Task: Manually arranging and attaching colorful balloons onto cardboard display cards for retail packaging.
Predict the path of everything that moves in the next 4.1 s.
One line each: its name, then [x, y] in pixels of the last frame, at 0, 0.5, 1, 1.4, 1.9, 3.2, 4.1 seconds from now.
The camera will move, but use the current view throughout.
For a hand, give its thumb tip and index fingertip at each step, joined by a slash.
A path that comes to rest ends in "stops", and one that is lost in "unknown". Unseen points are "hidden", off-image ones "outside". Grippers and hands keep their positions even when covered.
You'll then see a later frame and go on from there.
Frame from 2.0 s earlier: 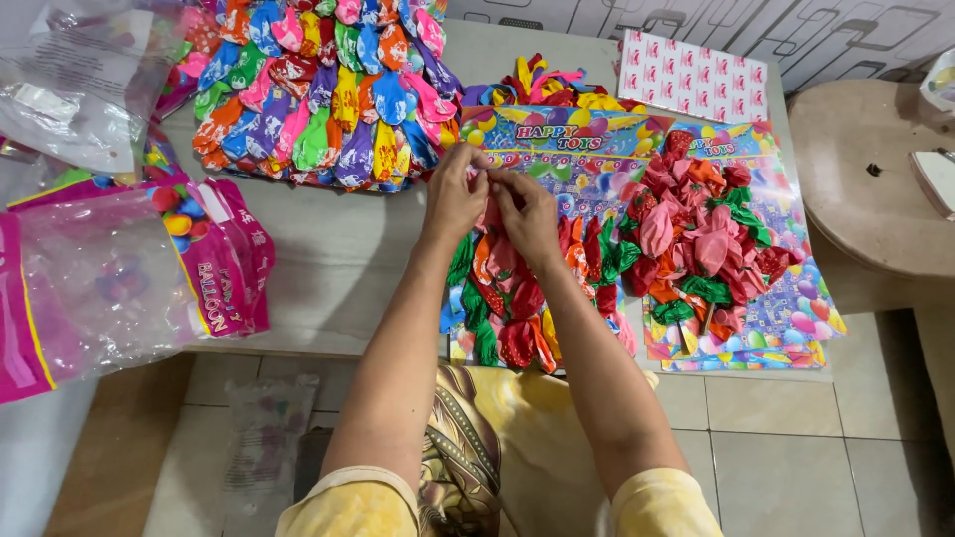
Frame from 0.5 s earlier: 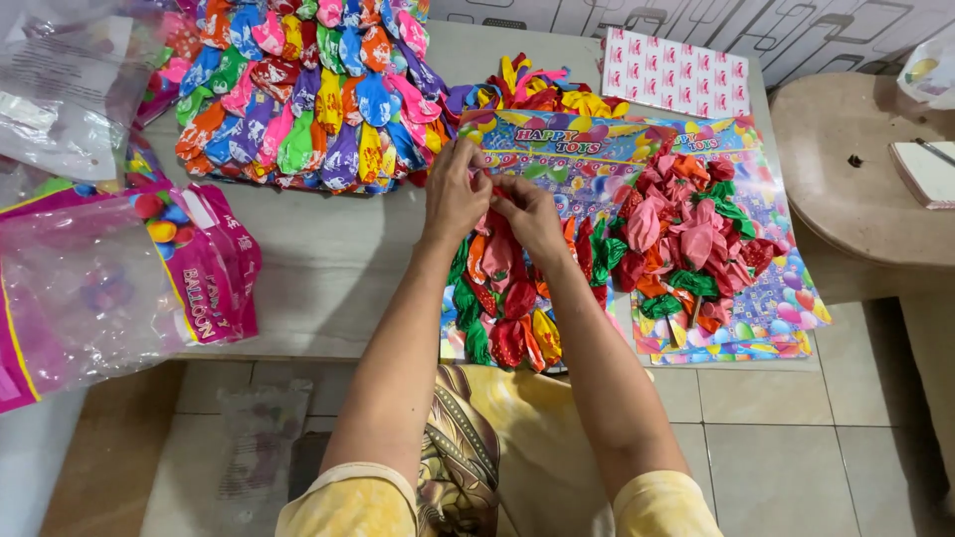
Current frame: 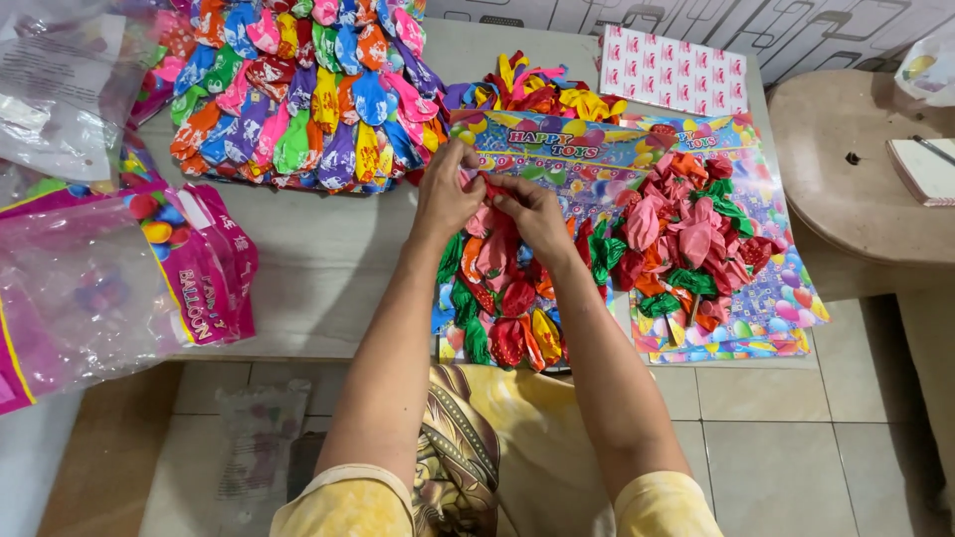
left hand: [480, 182]/[473, 167] [479, 185]/[479, 166] [477, 181]/[479, 168] [472, 174]/[479, 168] [478, 185]/[478, 156] [586, 215]/[604, 202] [584, 228]/[597, 213]
right hand: [488, 201]/[483, 178] [490, 207]/[493, 182] [486, 207]/[490, 187] [499, 232]/[497, 224] [509, 242]/[504, 229] [639, 213]/[648, 203] [729, 214]/[735, 200]

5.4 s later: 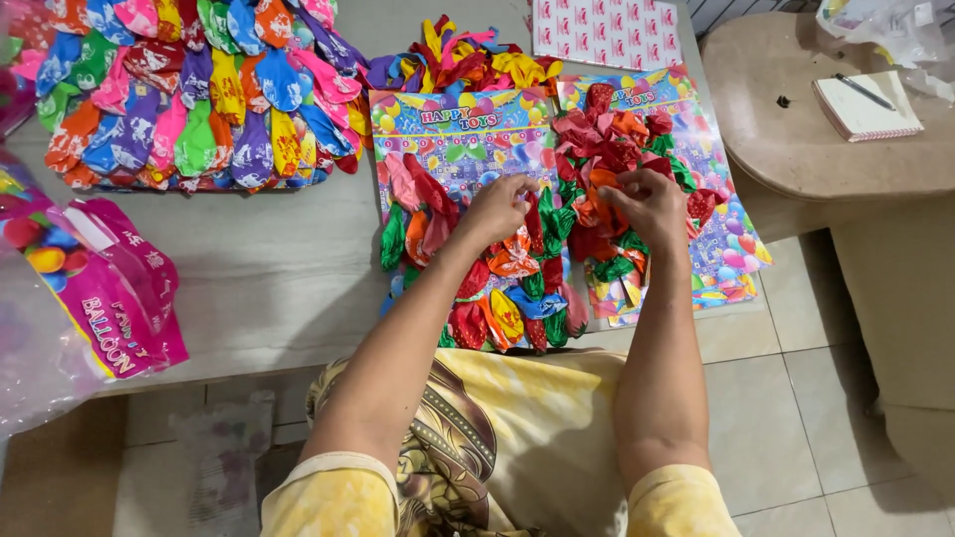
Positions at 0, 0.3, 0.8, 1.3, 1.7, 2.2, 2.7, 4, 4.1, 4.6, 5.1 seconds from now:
orange balloon with white print: [603, 180] [601, 188] [651, 185] [639, 180] [587, 178] [583, 187] [546, 179] [451, 158] [446, 154] [460, 160] [465, 158]
left hand: [526, 210]/[540, 194] [524, 217]/[539, 204] [503, 197]/[520, 181] [505, 197]/[518, 181] [503, 197]/[519, 183] [510, 208]/[526, 194] [432, 163]/[446, 141] [400, 161]/[405, 151] [402, 160]/[407, 151] [406, 159]/[416, 149] [409, 153]/[418, 145]
right hand: [598, 195]/[617, 179] [595, 209]/[589, 198] [682, 172]/[682, 172] [710, 145]/[726, 132] [651, 13]/[641, 2] [577, 149]/[598, 136] [561, 150]/[551, 144] [448, 159]/[448, 145] [440, 156]/[439, 143] [439, 148]/[446, 149] [444, 146]/[444, 143]

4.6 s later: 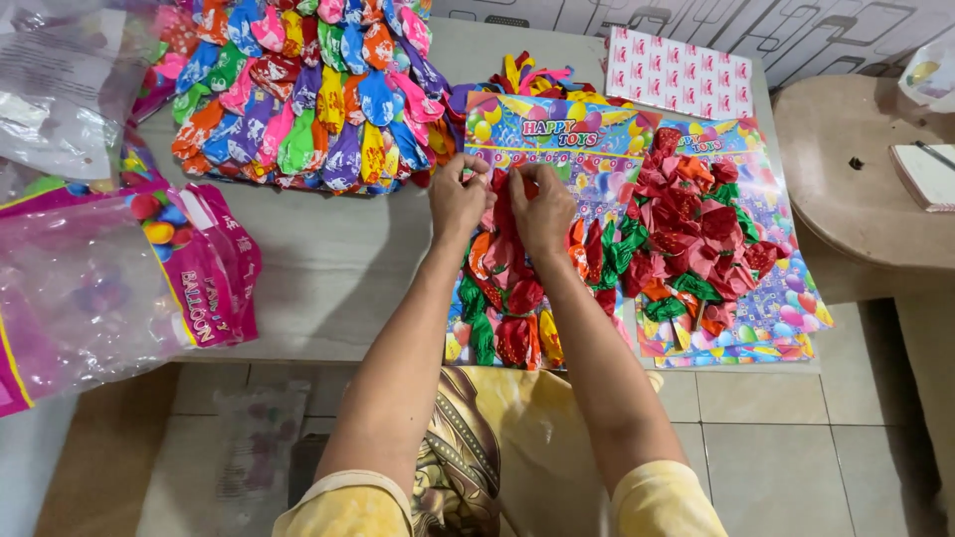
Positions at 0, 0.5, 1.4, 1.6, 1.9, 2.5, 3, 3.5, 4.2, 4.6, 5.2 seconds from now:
orange balloon with white print: [527, 185] [534, 183] [532, 184] [536, 182] [530, 185] [519, 190] [532, 187] [531, 192] [506, 188] [506, 186] [500, 199]
left hand: [480, 178]/[491, 170] [483, 173]/[493, 167] [485, 174]/[495, 168] [487, 174]/[497, 167] [486, 175]/[494, 166] [489, 175]/[492, 168] [475, 213]/[474, 211] [483, 222]/[478, 181] [510, 204]/[497, 179] [514, 200]/[518, 170] [622, 233]/[637, 223]
right hand: [511, 171]/[517, 173] [517, 170]/[518, 167] [515, 171]/[518, 164] [519, 170]/[524, 164] [517, 177]/[517, 167] [532, 189]/[536, 171] [551, 191]/[559, 184] [554, 197]/[560, 192] [570, 201]/[573, 194] [632, 190]/[631, 181] [692, 243]/[698, 221]

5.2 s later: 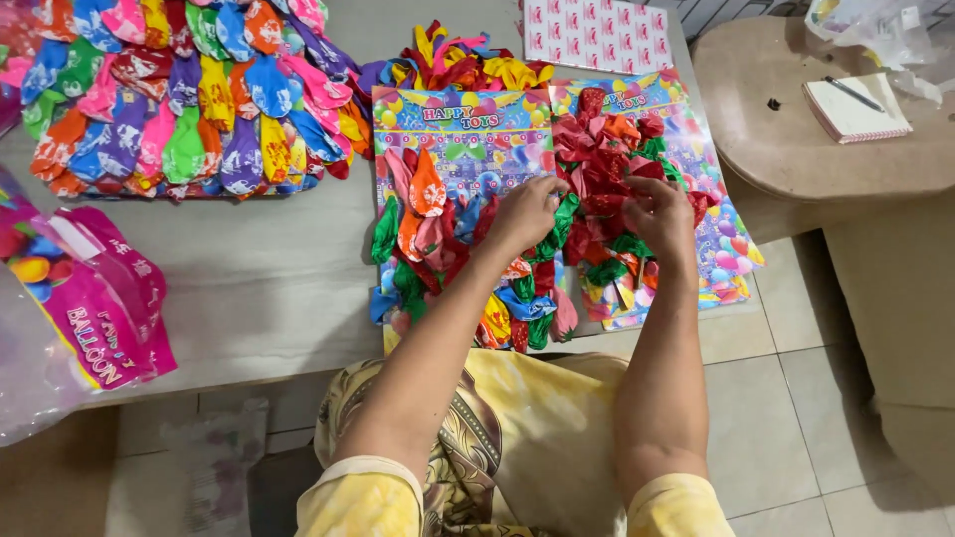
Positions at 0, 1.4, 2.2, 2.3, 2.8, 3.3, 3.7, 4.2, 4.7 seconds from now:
green balloon: hidden [664, 209] [651, 203] [666, 191] [665, 187] [563, 163] [489, 190] [484, 178] [456, 154]
left hand: [555, 204]/[568, 191] [563, 225]/[576, 213] [556, 239]/[577, 208] [556, 238]/[577, 207] [570, 217]/[580, 195] [524, 159]/[520, 151] [454, 169]/[460, 155] [439, 156]/[443, 143] [403, 166]/[397, 150]
right hand: [624, 205]/[628, 181] [675, 178]/[677, 174] [647, 213]/[653, 206] [666, 194]/[670, 186] [692, 182]/[686, 169] [584, 172]/[595, 170] [509, 210]/[515, 203] [476, 168]/[478, 157] [460, 164]/[460, 155]

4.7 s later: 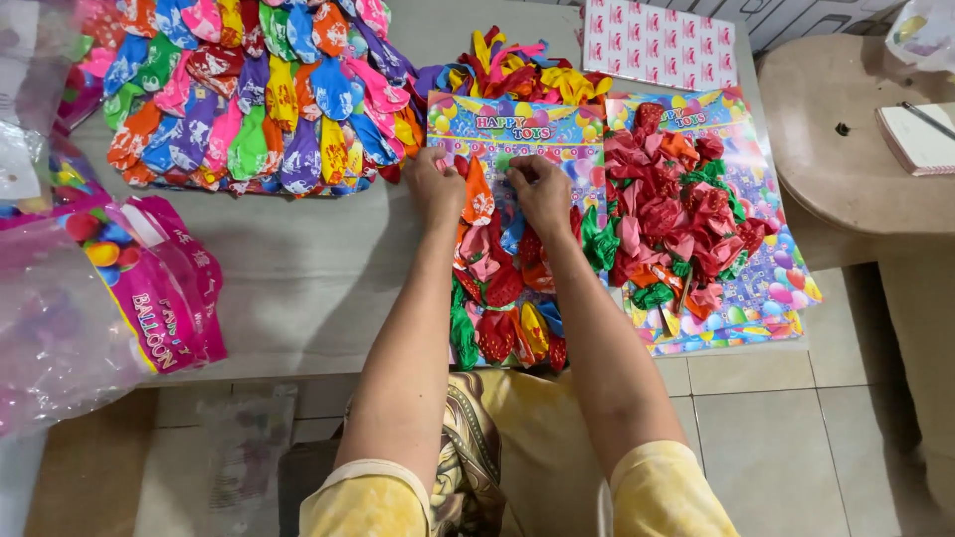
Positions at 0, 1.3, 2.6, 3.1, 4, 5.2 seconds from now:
green balloon: [506, 166] [505, 189] hidden hidden hidden [505, 168]
right hand: [508, 175]/[510, 166] [499, 166]/[506, 162] [501, 179]/[491, 156] [514, 176]/[504, 156] stops

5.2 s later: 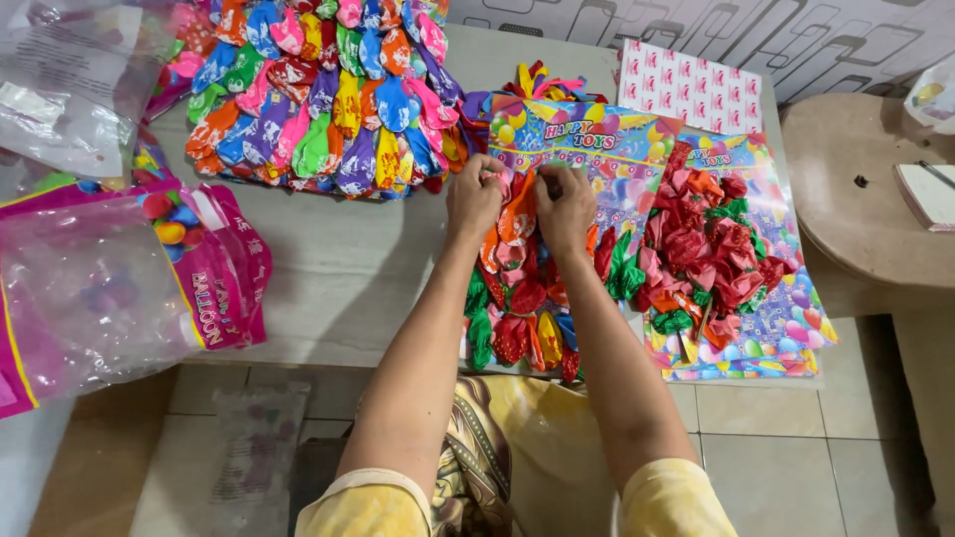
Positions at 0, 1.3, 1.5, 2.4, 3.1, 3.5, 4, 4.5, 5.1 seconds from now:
Happy Toys display card with attached balloons: [557, 239] [556, 238] [559, 238] [556, 239] [552, 239] [546, 246] [539, 247] [547, 245] [549, 244]
orange balloon with white print: [518, 213] [518, 213] [518, 213] [518, 213] [518, 213] [518, 213] [518, 213] [533, 179] [541, 191]
green balloon: [543, 186] [540, 182] [542, 191] [542, 192] [550, 198] [539, 198] [550, 204] [557, 214] [557, 214]
left hand: [491, 183]/[506, 172] [492, 184]/[507, 172] [494, 184]/[507, 171] [488, 184]/[504, 171] [487, 179]/[508, 152] [483, 210]/[487, 190] [454, 188]/[463, 184] [508, 192]/[524, 186] [502, 209]/[509, 211]
right hand: [536, 179]/[542, 173] [545, 176]/[559, 162] [545, 174]/[566, 156] [551, 180]/[572, 160] [580, 190]/[573, 175] [532, 216]/[543, 197] [559, 218]/[557, 206] [563, 187]/[562, 188] [552, 199]/[550, 194]

